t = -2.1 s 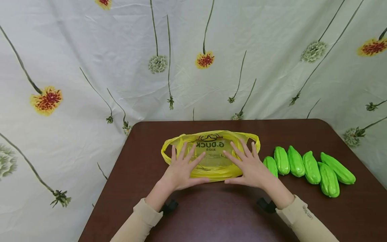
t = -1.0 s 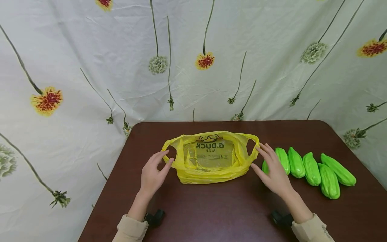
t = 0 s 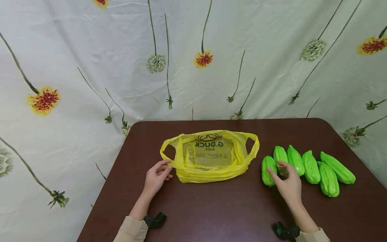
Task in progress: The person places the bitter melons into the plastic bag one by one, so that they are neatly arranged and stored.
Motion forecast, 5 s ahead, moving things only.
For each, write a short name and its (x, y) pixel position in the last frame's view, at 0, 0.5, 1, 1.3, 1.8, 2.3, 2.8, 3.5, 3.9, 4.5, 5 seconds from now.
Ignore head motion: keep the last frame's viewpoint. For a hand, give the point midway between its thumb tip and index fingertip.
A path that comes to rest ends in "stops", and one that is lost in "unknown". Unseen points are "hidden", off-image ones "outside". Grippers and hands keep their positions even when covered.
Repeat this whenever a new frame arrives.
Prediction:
green bitter melon: (268, 171) (268, 171) (268, 171) (268, 170) (268, 169) (271, 163) (270, 154) (257, 141) (240, 138) (216, 135) (205, 140)
right hand: (265, 165) (264, 169) (263, 170) (264, 169) (265, 168) (268, 164) (267, 155) (254, 143) (238, 139) (214, 136) (202, 140)

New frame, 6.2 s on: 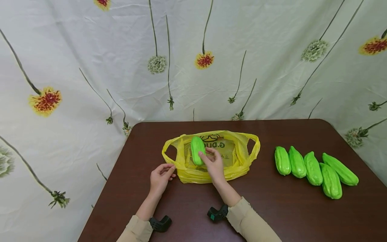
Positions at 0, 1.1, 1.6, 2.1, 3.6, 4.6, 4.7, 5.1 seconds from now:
green bitter melon: (198, 151) (193, 156) stops
right hand: (195, 150) (194, 154) (195, 152) (201, 144) (267, 128) (302, 132) (305, 132) (319, 136)

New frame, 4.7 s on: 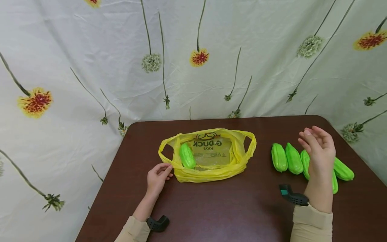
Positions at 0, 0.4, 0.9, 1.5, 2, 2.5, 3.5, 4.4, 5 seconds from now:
green bitter melon: (342, 169) (342, 169) (342, 169) (342, 169) (342, 169) (342, 169) (339, 164) (337, 163) (340, 159)
right hand: (301, 129) (314, 133) (329, 138) (339, 149) (342, 157) (347, 164) (344, 170) (338, 167) (337, 165)

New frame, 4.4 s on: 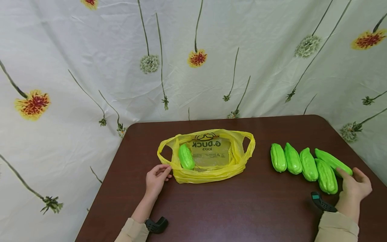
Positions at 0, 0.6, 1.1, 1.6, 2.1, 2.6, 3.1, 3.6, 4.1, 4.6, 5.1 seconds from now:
green bitter melon: (333, 163) (336, 159) (341, 148) (337, 139) (332, 131) (318, 127) (295, 125) (264, 124) (245, 126) (229, 130) (211, 137)
right hand: (338, 167) (336, 165) (340, 157) (334, 148) (330, 139) (313, 136) (288, 133) (258, 132) (240, 134) (224, 137) (207, 143)

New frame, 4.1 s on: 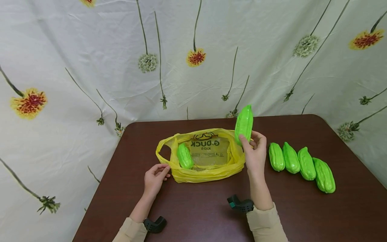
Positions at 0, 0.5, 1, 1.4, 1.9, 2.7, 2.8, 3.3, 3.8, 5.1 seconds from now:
green bitter melon: (244, 126) (228, 129) (210, 136) (203, 142) (199, 149) (197, 154) stops
right hand: (239, 134) (223, 137) (206, 143) (199, 147) (194, 152) (192, 157) stops

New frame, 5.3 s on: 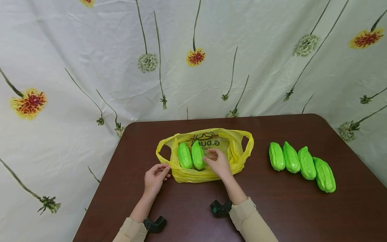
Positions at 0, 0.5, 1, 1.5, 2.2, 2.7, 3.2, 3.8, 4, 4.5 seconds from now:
right hand: (199, 153) (211, 142) (231, 135) (256, 132) (294, 138) (319, 147) (326, 154) (327, 158) (328, 160) (323, 165)

